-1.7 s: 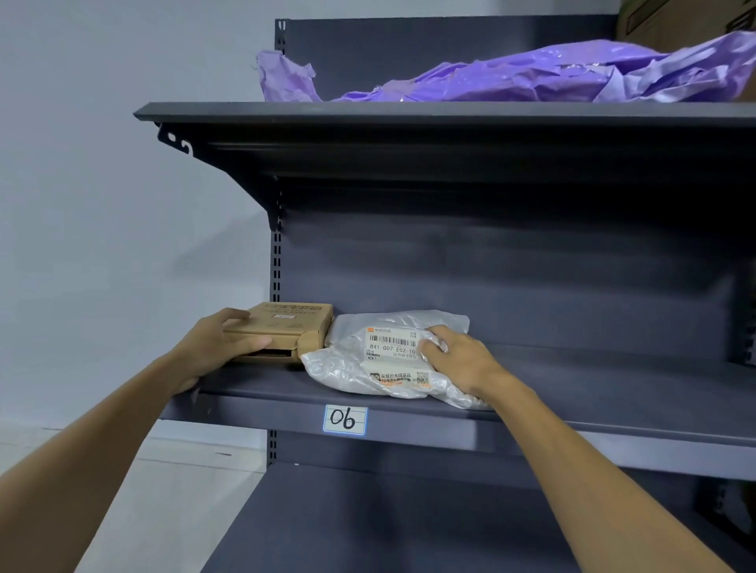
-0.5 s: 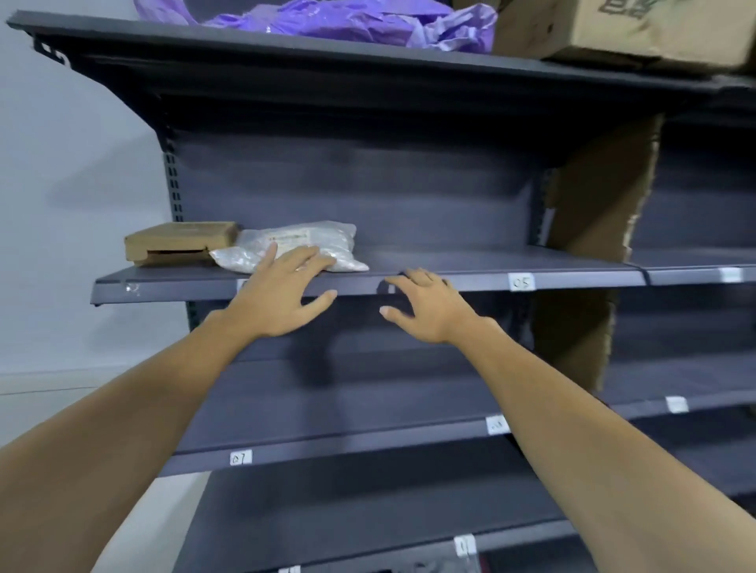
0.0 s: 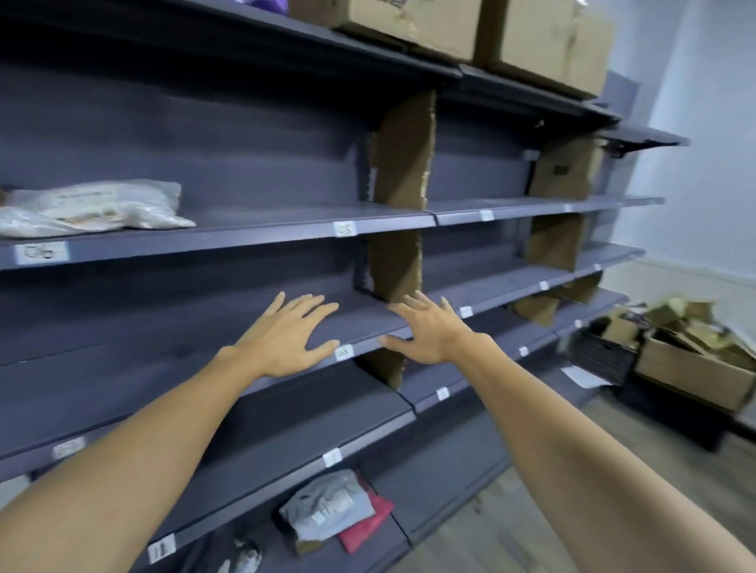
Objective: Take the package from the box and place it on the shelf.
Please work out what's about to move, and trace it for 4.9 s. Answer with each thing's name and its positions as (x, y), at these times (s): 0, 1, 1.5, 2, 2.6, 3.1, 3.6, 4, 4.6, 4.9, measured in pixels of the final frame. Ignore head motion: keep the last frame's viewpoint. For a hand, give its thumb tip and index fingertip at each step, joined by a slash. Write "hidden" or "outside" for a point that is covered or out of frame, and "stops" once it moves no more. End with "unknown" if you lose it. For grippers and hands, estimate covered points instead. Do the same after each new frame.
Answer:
left hand: (335, 339)/(335, 299) (682, 342)/(671, 316) (713, 318)/(707, 303) (708, 310)/(712, 297) (738, 291)/(740, 278) (739, 292)/(740, 282) (731, 280)/(732, 272) (720, 281)/(720, 275) (727, 290)/(722, 285) (732, 289)/(723, 290)
right hand: (380, 335)/(390, 300) (719, 357)/(731, 339) (743, 336)/outside (745, 319)/outside outside outside (750, 283)/outside (738, 286)/(747, 285) (740, 295)/(746, 295) (739, 301)/(743, 302)

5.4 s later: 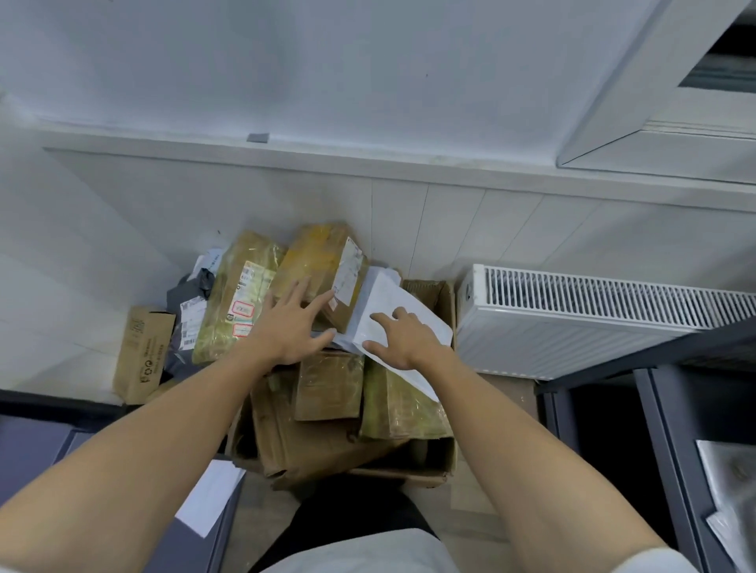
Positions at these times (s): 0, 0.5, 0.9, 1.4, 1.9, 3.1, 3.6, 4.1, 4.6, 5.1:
white padded envelope: (404, 331) (411, 324) (398, 245) (413, 325) (398, 351) (391, 358) (394, 356) (392, 357) (385, 363) (398, 345)
left hand: (336, 326)/(334, 284) (328, 323)/(330, 291) (325, 322)/(324, 292) (317, 322)/(321, 290) (323, 300)/(311, 269) (284, 298)/(283, 285) (317, 326)/(293, 264) (319, 323)/(302, 258) (317, 328)/(297, 262) (302, 326)/(278, 250)
right hand: (365, 342)/(375, 312) (355, 346)/(363, 325) (396, 279)/(392, 259) (423, 355)/(428, 352) (385, 388)/(396, 382) (381, 369)/(425, 355) (394, 371)/(430, 345) (406, 367)/(435, 352) (407, 365)/(408, 356) (429, 343)/(444, 322)

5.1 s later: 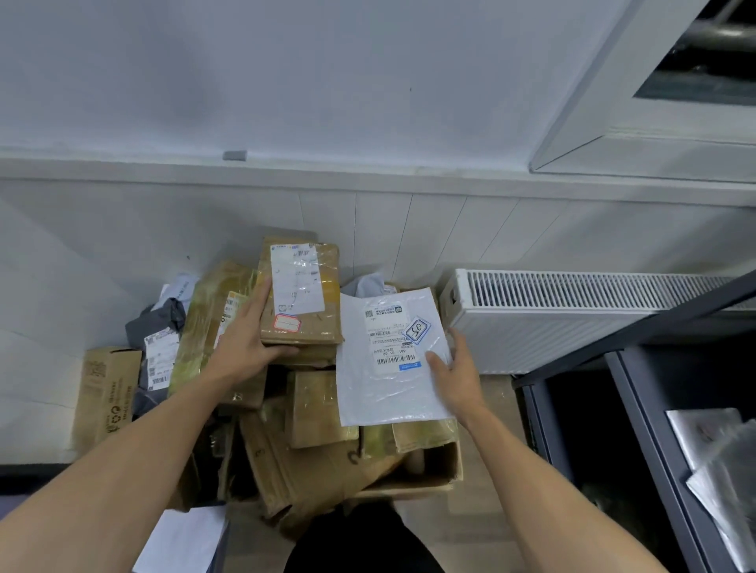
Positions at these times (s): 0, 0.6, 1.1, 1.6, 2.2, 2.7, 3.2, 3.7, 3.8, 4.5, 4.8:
taped brown cardboard parcel: (301, 295) (261, 271) (273, 346) outside hidden hidden hidden hidden hidden hidden hidden
white padded envelope: (393, 357) (385, 318) (422, 351) (331, 480) outside outside hidden hidden hidden hidden hidden
left hand: (300, 349)/(268, 272) (272, 338)/(214, 239) (295, 421)/(203, 323) outside unknown
right hand: (430, 352)/(441, 329) (438, 313)/(436, 293) (466, 331)/(464, 310) (377, 433)/(367, 421) outside outside outside unknown

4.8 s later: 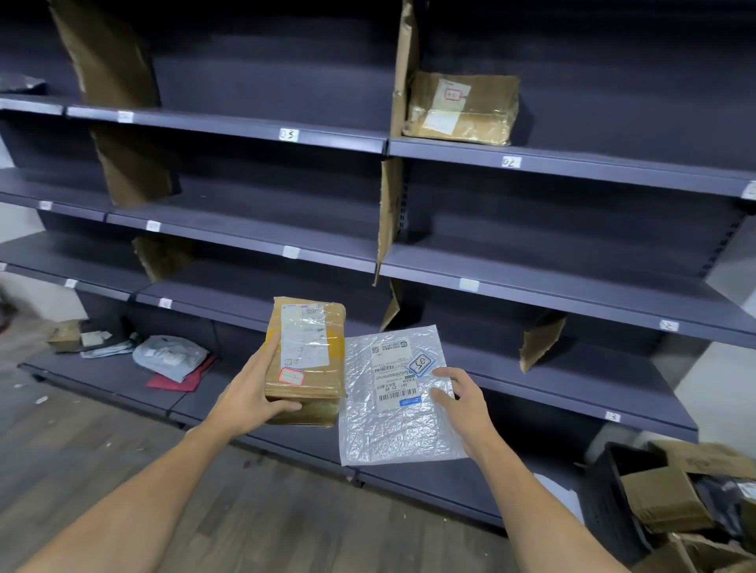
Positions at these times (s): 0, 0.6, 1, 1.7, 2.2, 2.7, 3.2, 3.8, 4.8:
taped brown cardboard parcel: (306, 357) (241, 336) (225, 301) (119, 286) (37, 280) (16, 260) (32, 247) (60, 247) (87, 256)
white padded envelope: (398, 396) (326, 362) (300, 320) (198, 307) (121, 294) (97, 279) (97, 270) (89, 274) (113, 288)
left hand: (301, 406)/(276, 323) (241, 379)/(211, 312) (225, 337)/(199, 280) (118, 317)/(93, 267) (33, 311)/(11, 260) (7, 279)/(3, 245) (19, 263)/(21, 236) (44, 261)/(56, 233) (73, 264)/(83, 244)
right hand: (434, 390)/(431, 376) (356, 354)/(352, 340) (325, 313)/(323, 303) (224, 299)/(222, 290) (147, 287)/(145, 277) (120, 276)/(120, 267) (117, 268)/(118, 260) (103, 277)/(104, 269) (124, 289)/(130, 287)

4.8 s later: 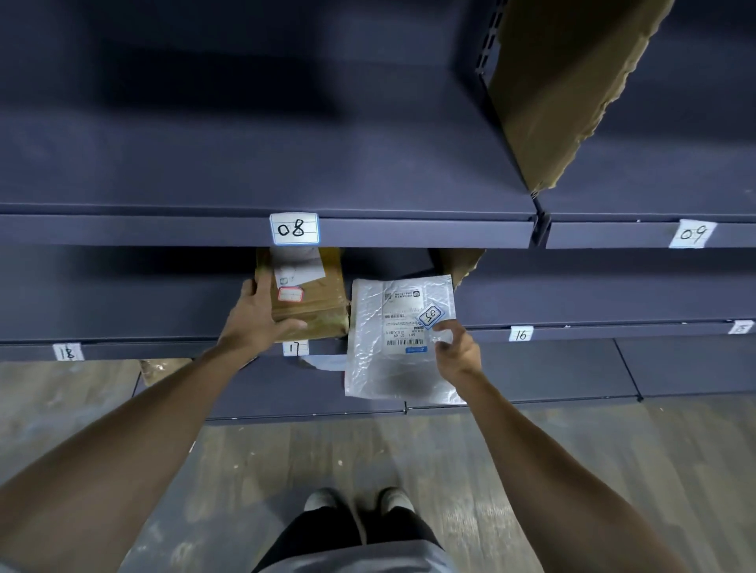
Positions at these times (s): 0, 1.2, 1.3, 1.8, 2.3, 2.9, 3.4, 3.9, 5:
taped brown cardboard parcel: (304, 291) (311, 243) (310, 242) (312, 255) stops
white padded envelope: (402, 339) (395, 302) (395, 301) (399, 312) (410, 346) (546, 396) outside outside outside
left hand: (307, 325)/(270, 265) (309, 257)/(270, 215) (310, 256)/(270, 217) (299, 276)/(286, 236) (308, 312)/(302, 268) (440, 345)/(434, 291) (719, 397)/(722, 332) outside outside
right hand: (447, 340)/(436, 328) (433, 310)/(425, 297) (435, 309)/(425, 297) (448, 317)/(430, 303) (470, 356)/(449, 336) (617, 410)/(602, 378) outside outside outside

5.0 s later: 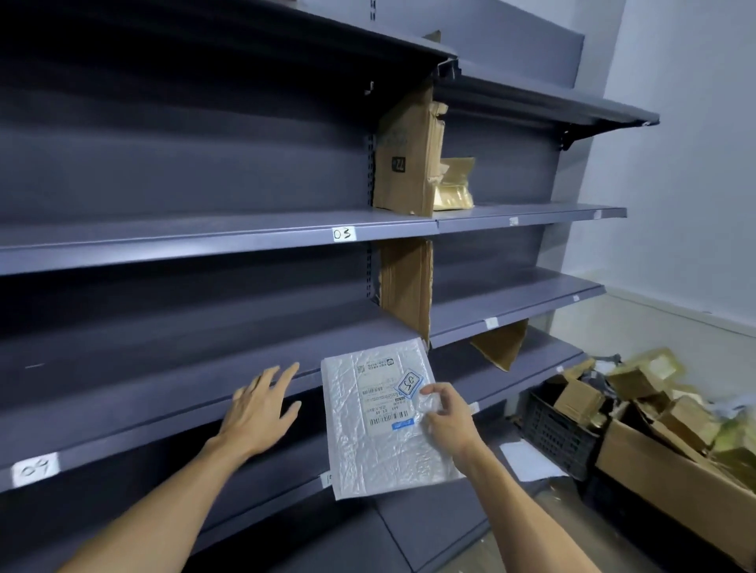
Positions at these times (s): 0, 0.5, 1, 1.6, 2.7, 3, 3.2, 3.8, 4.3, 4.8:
white padded envelope: (385, 418) (319, 423) (161, 374) (117, 329) (5, 352) outside outside outside outside outside
left hand: (298, 397)/(291, 357) (205, 430)/(191, 380) outside outside outside outside outside outside outside outside
right hand: (435, 430)/(423, 402) (376, 418)/(359, 393) (243, 360)/(221, 333) (202, 323)/(181, 292) (116, 335)/(81, 304) outside outside outside outside outside

